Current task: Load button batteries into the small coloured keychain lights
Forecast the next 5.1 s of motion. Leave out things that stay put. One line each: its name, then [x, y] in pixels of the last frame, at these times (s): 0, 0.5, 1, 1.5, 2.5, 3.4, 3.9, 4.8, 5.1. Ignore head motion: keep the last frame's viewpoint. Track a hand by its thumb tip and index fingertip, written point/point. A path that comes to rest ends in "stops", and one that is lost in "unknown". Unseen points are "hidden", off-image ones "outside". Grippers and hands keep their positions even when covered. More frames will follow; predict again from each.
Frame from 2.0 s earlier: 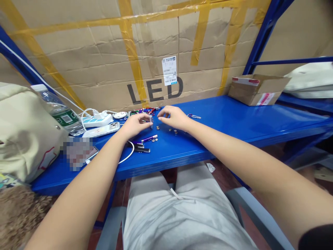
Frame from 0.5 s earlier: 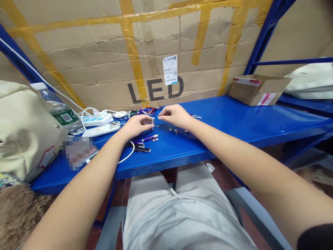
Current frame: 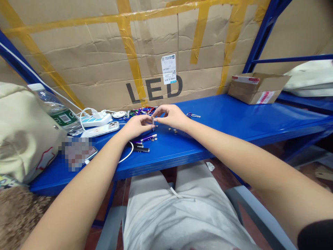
right hand: [156, 119]/[154, 117] [170, 108]/[169, 106] [185, 121]/[180, 120] [186, 123]/[182, 123] [156, 115]/[158, 116] [157, 114]/[160, 116] [162, 117]/[157, 117] [160, 117]/[164, 122] [159, 116]/[163, 119]

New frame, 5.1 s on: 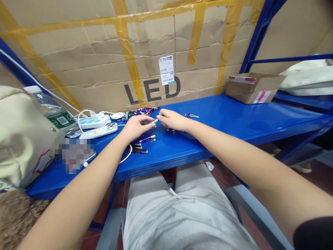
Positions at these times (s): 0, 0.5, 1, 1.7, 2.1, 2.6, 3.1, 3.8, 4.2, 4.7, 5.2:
silver keychain light: [155, 122] [154, 121] [155, 120] [153, 117] [153, 117] [153, 120] [149, 118] [152, 123] stops
left hand: [156, 125]/[155, 122] [155, 122]/[155, 121] [156, 121]/[158, 117] [155, 117]/[155, 115] [156, 118]/[154, 117] [154, 122]/[155, 116] [155, 118]/[153, 115] [157, 124]/[156, 122] stops
right hand: [157, 116]/[162, 120] [157, 116]/[161, 118] [157, 114]/[161, 120] [158, 113]/[157, 113] [158, 115]/[158, 117] [155, 119]/[160, 122] [156, 115]/[160, 120] [159, 124]/[163, 127] [158, 123]/[162, 125] [159, 120]/[159, 119] [158, 122]/[162, 125]

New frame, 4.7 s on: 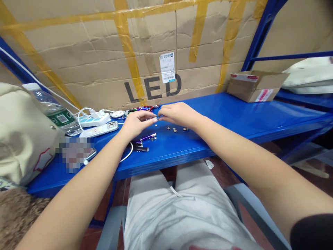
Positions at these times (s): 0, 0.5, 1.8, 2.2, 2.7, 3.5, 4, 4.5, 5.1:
silver keychain light: [153, 119] [153, 121] [149, 120] [145, 113] [148, 116] [149, 120] [149, 116] [153, 115] hidden
small metal carabiner clip: [194, 114] [194, 114] [192, 113] [180, 104] [157, 117] [158, 113] [155, 113] [159, 114] hidden
left hand: [158, 121]/[156, 117] [158, 122]/[157, 120] [155, 123]/[152, 119] [152, 115]/[151, 114] [155, 115]/[148, 123] [159, 122]/[153, 125] [157, 120]/[152, 121] [157, 116]/[158, 117] [142, 115]/[137, 104]
right hand: [160, 118]/[159, 117] [158, 120]/[163, 123] [193, 115]/[196, 114] [180, 106]/[181, 107] [158, 117]/[160, 119] [160, 116]/[162, 115] [157, 118]/[159, 116] [157, 115]/[162, 120] [159, 115]/[162, 118]

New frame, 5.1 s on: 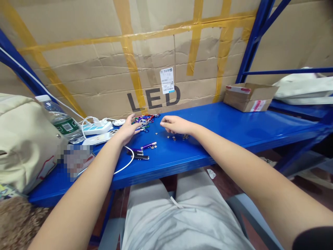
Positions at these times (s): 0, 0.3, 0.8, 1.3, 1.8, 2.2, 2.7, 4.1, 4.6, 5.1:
purple keychain light: [149, 146] [149, 146] [149, 135] [154, 133] [155, 133] [155, 133] [153, 131] stops
silver button battery: hidden hidden [167, 135] [157, 130] [156, 130] [156, 130] [154, 129] hidden hidden hidden
left hand: [143, 124]/[139, 113] [150, 143]/[150, 139] [151, 139]/[150, 137] [156, 138]/[156, 135] [157, 138]/[156, 135] [157, 137]/[156, 135] [153, 132]/[154, 131] stops
right hand: [160, 124]/[163, 127] [165, 138]/[165, 137] [169, 136]/[167, 137] [159, 131]/[158, 130] [160, 130]/[157, 128] [159, 130]/[157, 132] [161, 126]/[160, 126] [159, 132]/[157, 133] [160, 131]/[158, 130] [155, 128]/[154, 127]

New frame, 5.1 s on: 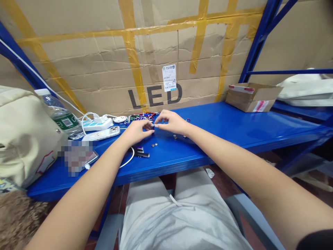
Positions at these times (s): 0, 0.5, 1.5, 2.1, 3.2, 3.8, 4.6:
purple light end cap: hidden hidden hidden hidden [175, 126] [158, 123] [156, 124]
silver button battery: [153, 145] [153, 145] [153, 144] [154, 127] hidden hidden hidden
right hand: [157, 126]/[156, 125] [155, 127]/[153, 124] [155, 143]/[152, 145] [158, 128]/[156, 124] [178, 129]/[178, 128] [161, 122]/[161, 123] [159, 124]/[157, 125]

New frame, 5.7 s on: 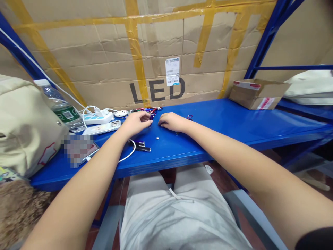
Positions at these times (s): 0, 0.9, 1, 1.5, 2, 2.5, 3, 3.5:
purple keychain light: [151, 119] [157, 123] [157, 122] [157, 119] [158, 117] [157, 119] [158, 123] [160, 121]
left hand: [152, 122]/[152, 119] [156, 126]/[159, 124] [156, 125]/[159, 122] [156, 120]/[159, 118] [157, 119]/[159, 117] [157, 121]/[158, 120] [158, 124]/[161, 123] [160, 121]/[161, 122]
right hand: [162, 124]/[157, 126] [162, 121]/[157, 113] [162, 121]/[158, 114] [161, 120]/[162, 115] [162, 118]/[163, 114] [161, 119]/[162, 117] [162, 123]/[166, 126] [161, 120]/[165, 126]

